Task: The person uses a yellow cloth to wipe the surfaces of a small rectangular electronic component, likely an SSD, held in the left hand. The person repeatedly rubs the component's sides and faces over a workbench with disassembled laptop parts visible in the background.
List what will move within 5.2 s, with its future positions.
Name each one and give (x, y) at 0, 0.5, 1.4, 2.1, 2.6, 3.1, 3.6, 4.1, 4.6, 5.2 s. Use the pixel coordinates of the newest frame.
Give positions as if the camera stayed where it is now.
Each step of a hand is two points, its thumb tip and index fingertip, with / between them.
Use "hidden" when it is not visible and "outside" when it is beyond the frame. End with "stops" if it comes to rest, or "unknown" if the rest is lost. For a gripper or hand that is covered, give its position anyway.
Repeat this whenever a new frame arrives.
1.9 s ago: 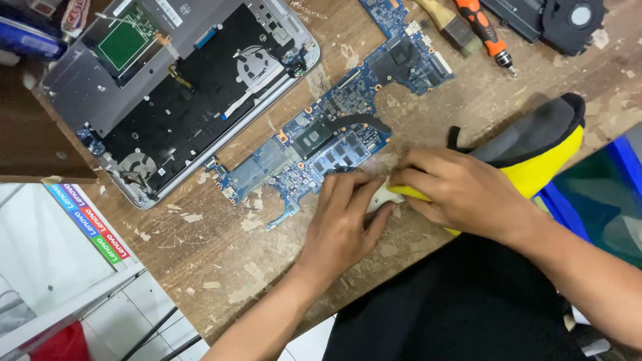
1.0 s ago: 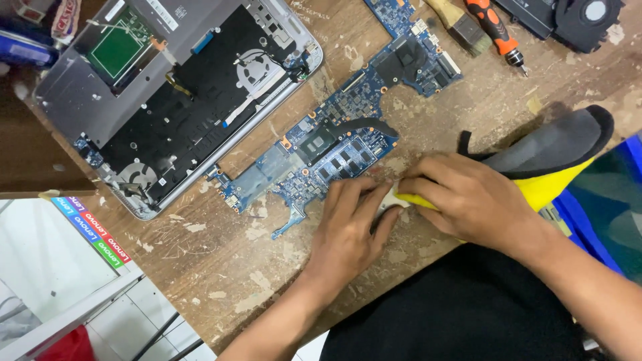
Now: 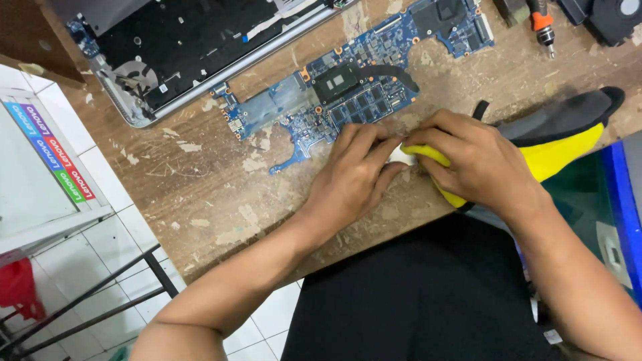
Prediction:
small rectangular metal plate: (398, 156) (392, 154) (377, 133) (371, 133) (374, 131) (374, 130) (371, 131) (379, 137) (378, 137) (373, 136)
yellow and grey cloth: (542, 148) (538, 123) (508, 36) (511, 25) (516, 29) (520, 28) (511, 25) (516, 20) (520, 28) (514, 31)
left hand: (401, 165)/(401, 139) (396, 162)/(392, 131) (377, 141)/(367, 119) (374, 144)/(366, 107) (376, 144)/(369, 103) (376, 143)/(370, 101) (374, 144)/(371, 102) (382, 150)/(378, 106) (380, 152)/(377, 104) (380, 151)/(375, 100)
right hand: (417, 153)/(407, 141) (410, 151)/(398, 132) (398, 127)/(383, 113) (394, 132)/(388, 126) (393, 120)/(391, 109) (390, 120)/(393, 108) (404, 139)/(394, 133) (399, 125)/(397, 116) (393, 125)/(395, 113) (392, 139)/(389, 129)

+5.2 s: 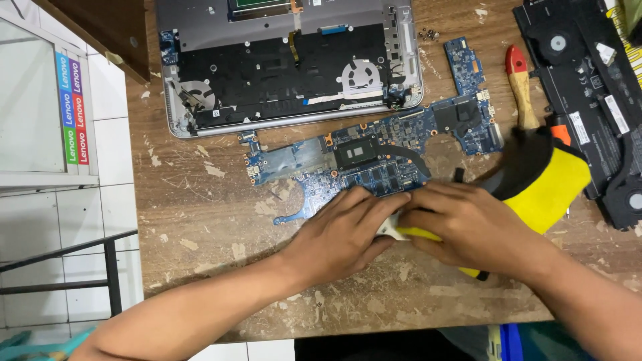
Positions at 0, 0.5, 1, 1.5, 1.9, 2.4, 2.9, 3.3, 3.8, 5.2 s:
small rectangular metal plate: (389, 228) (394, 226) (395, 226) (386, 231) (383, 234) (385, 229) (388, 208) (383, 218) (382, 221) (393, 228)
yellow and grey cloth: (541, 191) (551, 194) (559, 196) (562, 194) (554, 187) (550, 188) (547, 194) (548, 196) (546, 201) (550, 207)
left hand: (390, 243)/(402, 198) (390, 242)/(403, 195) (394, 244)/(389, 207) (385, 247)/(378, 215) (382, 250)/(378, 217) (391, 242)/(377, 222) (386, 215)/(384, 214) (391, 227)/(389, 212) (388, 224)/(392, 213) (402, 271)/(410, 195)
right hand: (404, 236)/(404, 226) (412, 219)/(417, 207) (421, 206)/(418, 190) (417, 208)/(416, 193) (404, 255)/(393, 215) (403, 241)/(410, 225) (410, 227)/(416, 216) (424, 236)/(414, 221) (417, 235)/(412, 218) (412, 232)/(412, 209)

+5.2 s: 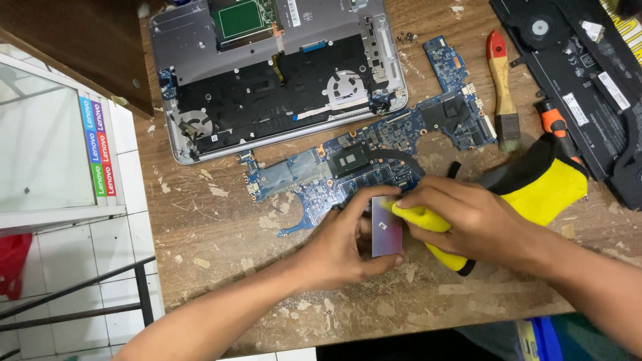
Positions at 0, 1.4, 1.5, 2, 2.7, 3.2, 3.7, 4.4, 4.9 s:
small rectangular metal plate: (386, 227) (389, 227) (390, 228) (387, 228) (389, 230) (389, 229) (389, 226) (389, 229) (392, 244)
yellow and grey cloth: (538, 191) (537, 179) (541, 181) (529, 183) (542, 190) (518, 188) (541, 188) (541, 184) (533, 186)
left hand: (398, 268)/(399, 193) (401, 269)/(401, 199) (400, 269)/(400, 200) (396, 269)/(401, 197) (397, 272)/(403, 199) (393, 271)/(404, 200) (399, 269)/(403, 198) (396, 270)/(400, 200) (397, 287)/(409, 213)
right hand: (407, 229)/(403, 206) (412, 229)/(402, 213) (414, 220)/(406, 201) (406, 251)/(400, 232) (407, 232)/(406, 217) (407, 267)/(399, 248) (411, 225)/(407, 207) (408, 218)/(410, 203) (402, 236)/(408, 223)

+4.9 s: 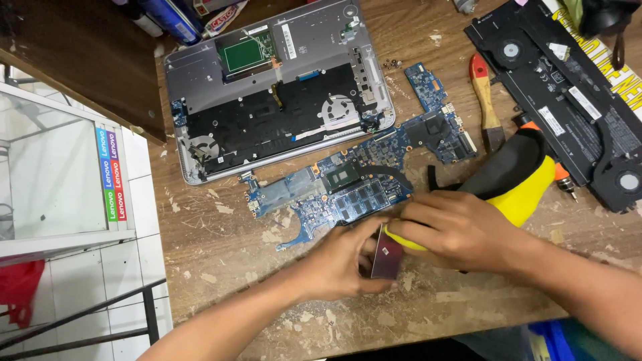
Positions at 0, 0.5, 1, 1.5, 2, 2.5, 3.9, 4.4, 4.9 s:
small rectangular metal plate: (387, 252) (389, 259) (391, 278) (393, 271) (390, 281) (393, 272) (387, 245) (390, 257) (387, 253)
yellow and grey cloth: (512, 191) (500, 195) (490, 202) (502, 198) (486, 202) (498, 198) (513, 192) (507, 190) (500, 191)
left hand: (394, 292)/(403, 222) (395, 295)/(401, 237) (398, 300)/(394, 254) (397, 300)/(389, 254) (398, 300)/(393, 256) (399, 302)/(382, 260) (395, 282)/(396, 220) (396, 292)/(400, 238) (403, 289)/(401, 220)
right hand: (395, 242)/(401, 231) (397, 251)/(395, 240) (400, 261)/(384, 257) (403, 248)/(387, 245) (399, 271)/(383, 267) (401, 253)/(388, 250) (397, 237)/(398, 220) (396, 244)/(399, 230) (397, 267)/(401, 246)

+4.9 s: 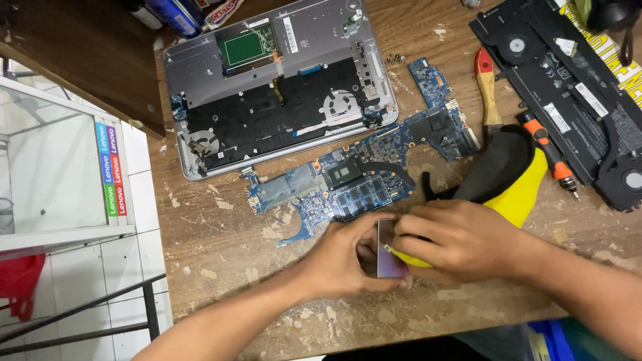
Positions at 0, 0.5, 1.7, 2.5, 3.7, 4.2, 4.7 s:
small rectangular metal plate: (388, 251) (389, 245) (383, 234) (383, 229) (385, 232) stops
yellow and grey cloth: (504, 189) (513, 186) (518, 187) (525, 190) (521, 183) (526, 190) (524, 191)
left hand: (404, 287)/(403, 218) (397, 284)/(396, 213) (399, 267)/(390, 206) (394, 268)/(388, 201) (394, 269)/(394, 203) stops
right hand: (399, 265)/(403, 244) (398, 244)/(396, 226) (402, 234)/(402, 220) (402, 222)/(405, 203) (401, 240)/(401, 228) (400, 228)/(403, 212) (399, 231)/(402, 216)

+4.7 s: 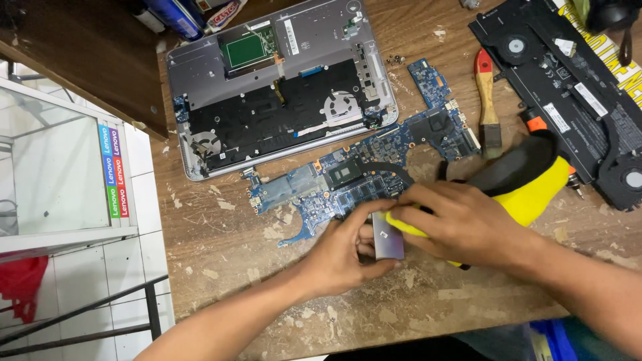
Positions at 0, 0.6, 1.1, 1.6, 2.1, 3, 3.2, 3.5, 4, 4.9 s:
yellow and grey cloth: (523, 190) (505, 193) (507, 194) (501, 196) (511, 194) (510, 190) (507, 190) (509, 189) (510, 188) (503, 191)
right hand: (399, 230)/(403, 216) (390, 246)/(404, 237) (403, 232)/(390, 225) (390, 245)/(389, 235) (396, 241)/(389, 221) (398, 237)/(389, 229) (396, 239)/(390, 234) (399, 236)/(390, 231) (397, 236)/(392, 222) (397, 243)/(387, 237)

